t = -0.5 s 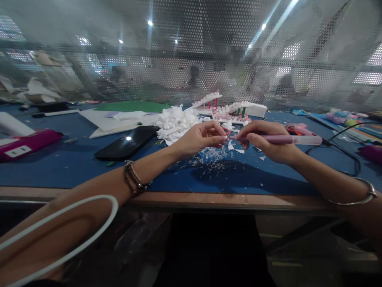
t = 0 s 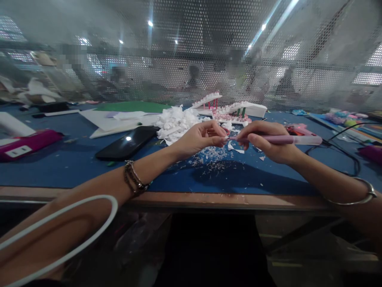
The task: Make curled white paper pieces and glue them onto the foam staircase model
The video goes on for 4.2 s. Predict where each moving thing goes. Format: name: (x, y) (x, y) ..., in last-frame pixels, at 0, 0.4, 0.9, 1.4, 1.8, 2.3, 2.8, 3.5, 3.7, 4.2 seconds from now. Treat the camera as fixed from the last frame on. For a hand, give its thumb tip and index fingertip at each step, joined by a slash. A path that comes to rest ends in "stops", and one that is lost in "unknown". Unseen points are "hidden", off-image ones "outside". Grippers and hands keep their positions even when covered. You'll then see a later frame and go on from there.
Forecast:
pink pen-shaped craft tool: (279, 140) (278, 140) (280, 139) (282, 137) (283, 139) (285, 139) (287, 137) (285, 139) (284, 137) (280, 139)

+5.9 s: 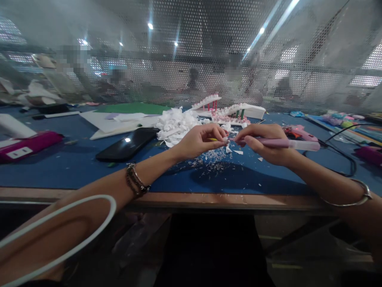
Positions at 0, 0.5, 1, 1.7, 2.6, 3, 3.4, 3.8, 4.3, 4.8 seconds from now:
left hand: (226, 147)/(221, 145) (226, 146)/(221, 143) (226, 141)/(225, 138) (227, 142)/(223, 139) stops

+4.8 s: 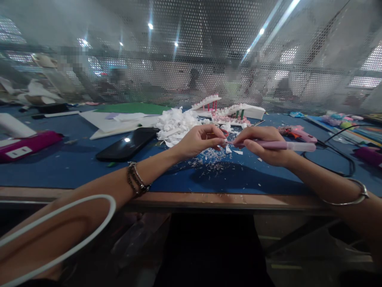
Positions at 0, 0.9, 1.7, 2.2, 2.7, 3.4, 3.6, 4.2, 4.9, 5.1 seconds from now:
pink pen-shaped craft tool: (274, 145) (272, 147) (271, 150) (272, 149) (272, 151) (269, 152) (270, 151) (267, 157) (273, 152) (272, 154)
right hand: (242, 144)/(233, 145) (241, 145)/(233, 146) (239, 148)/(232, 147) (242, 144)/(233, 145) (241, 146)/(233, 146) (240, 149)/(232, 149) (241, 147)/(233, 146) (238, 153)/(230, 153) (242, 147)/(234, 148) (241, 149)/(232, 149)

